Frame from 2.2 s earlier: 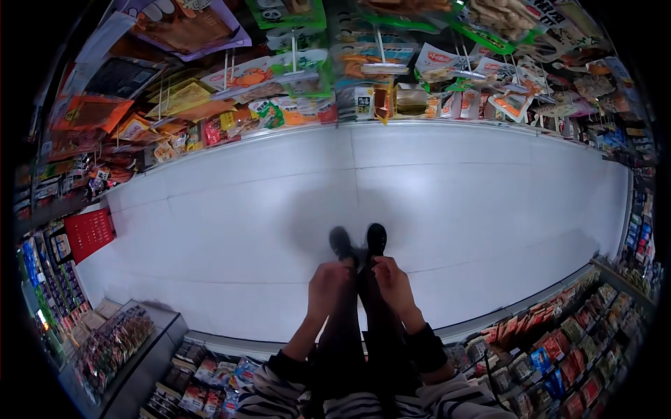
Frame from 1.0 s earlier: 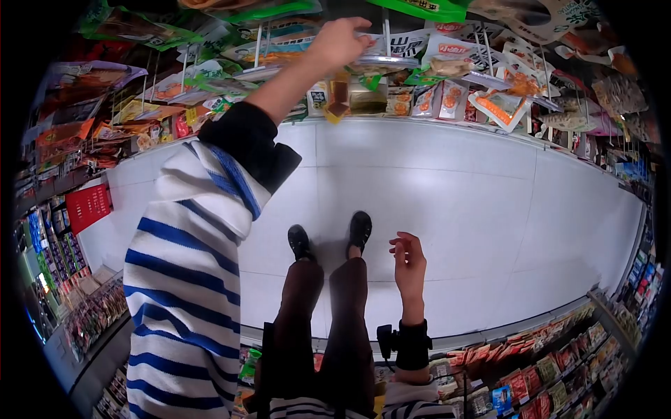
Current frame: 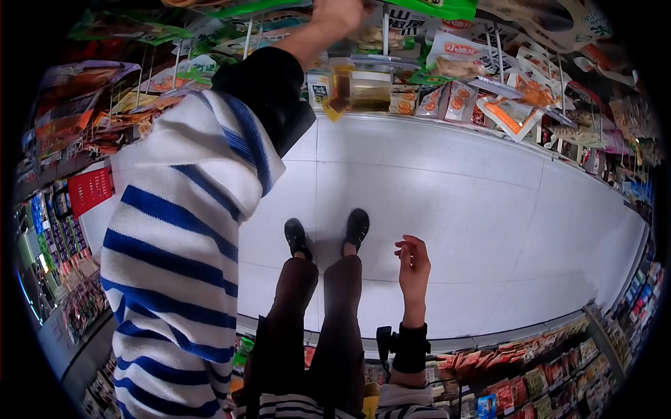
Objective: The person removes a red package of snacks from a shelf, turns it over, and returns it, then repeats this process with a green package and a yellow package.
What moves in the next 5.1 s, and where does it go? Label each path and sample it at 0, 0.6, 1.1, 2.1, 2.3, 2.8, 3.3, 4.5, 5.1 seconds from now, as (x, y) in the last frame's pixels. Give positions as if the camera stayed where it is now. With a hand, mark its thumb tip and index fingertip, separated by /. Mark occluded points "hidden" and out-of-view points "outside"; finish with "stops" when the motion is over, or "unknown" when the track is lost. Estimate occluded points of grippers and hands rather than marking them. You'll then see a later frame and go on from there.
yellow packet of spicy tofu strips: (339, 89) (339, 89) (339, 89) (326, 93) (295, 124) (105, 324) hidden hidden hidden
left hand: (366, 7)/(359, 2) (303, 143)/(311, 128) (253, 215)/(257, 205) (246, 178)/(250, 173) (226, 186)/(229, 178) (86, 353)/(71, 327) unknown
right hand: (407, 247)/(407, 239) (390, 244)/(389, 236) (334, 193)/(336, 188) (315, 110)/(317, 108) (292, 130)/(294, 127) unknown

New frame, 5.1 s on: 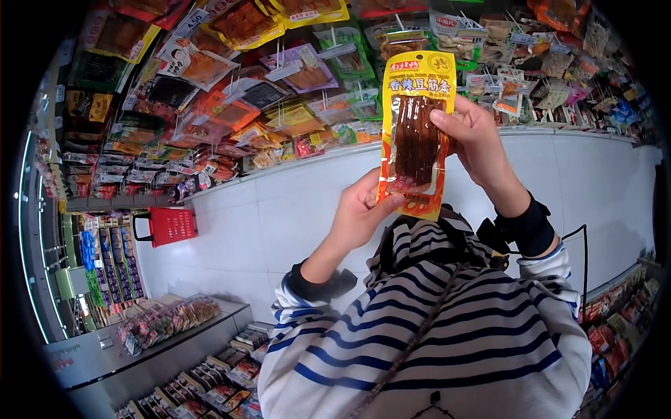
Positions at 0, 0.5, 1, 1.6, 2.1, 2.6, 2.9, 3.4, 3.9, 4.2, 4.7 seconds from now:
yellow packet of spicy tofu strips: (416, 136) (418, 121) (419, 126) (414, 134) (400, 117) (407, 143) (420, 137) (399, 150) (400, 146) stops
left hand: (400, 197)/(403, 168) (390, 189)/(394, 174) (397, 188)/(397, 169) (396, 191)/(396, 170) (381, 169)/(385, 154) (408, 201)/(421, 188) (391, 204)/(403, 185) (409, 155)/(405, 129) stops
right hand: (436, 112)/(424, 103) (435, 133)/(427, 117) (445, 107)/(432, 91) (445, 106)/(428, 97) (443, 102)/(424, 103) (443, 114)/(435, 116) (452, 111)/(452, 120) (452, 118)/(456, 95) (425, 157)/(402, 103) (424, 154)/(405, 99) (443, 148)/(427, 96)

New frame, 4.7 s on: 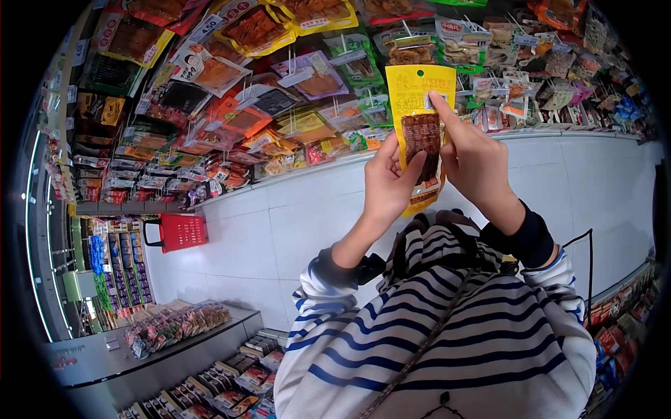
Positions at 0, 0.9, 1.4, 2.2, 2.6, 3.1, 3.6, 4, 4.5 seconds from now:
yellow packet of spicy tofu strips: (421, 136) (430, 147) (444, 126) (443, 128) (437, 127) (420, 115) (436, 139) (434, 146) (435, 158)
left hand: (424, 156)/(418, 132) (424, 164)/(424, 140) (411, 166)/(424, 156) (407, 167)/(418, 158) (403, 163)/(403, 145) (407, 152)/(407, 137) (412, 169)/(419, 158) (411, 174)/(418, 166) (423, 187)/(424, 187)
right hand: (454, 146)/(438, 95) (452, 111)/(443, 110) (476, 97)/(458, 96) (481, 91)/(462, 94) (477, 91)/(457, 97) (465, 94)/(451, 88) (461, 99)/(445, 105) (460, 105)/(445, 110) (447, 159)/(445, 160)

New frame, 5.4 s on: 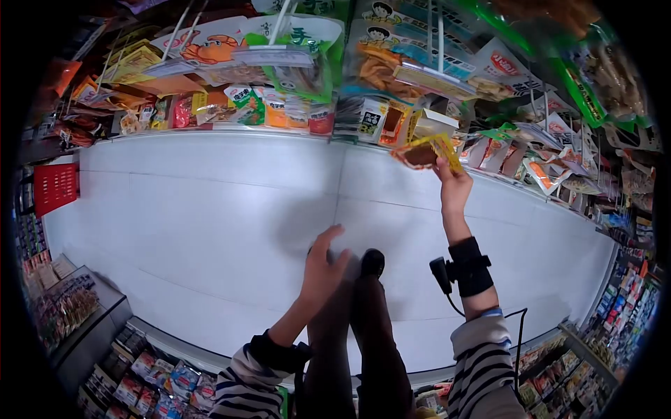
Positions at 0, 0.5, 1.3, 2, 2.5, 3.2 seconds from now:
yellow packet of spicy tofu strips: (427, 154) (396, 124) (390, 121) stops
left hand: (343, 250)/(340, 229) (339, 227)/(338, 210) (340, 218)/(339, 200) (339, 218)/(337, 200) (348, 236)/(347, 225) (336, 303)/(342, 302)
right hand: (439, 160)/(439, 157) (411, 125)/(414, 123) (400, 115)/(402, 114) (399, 109)/(399, 108) (397, 156)/(399, 162) (359, 261)/(363, 267)

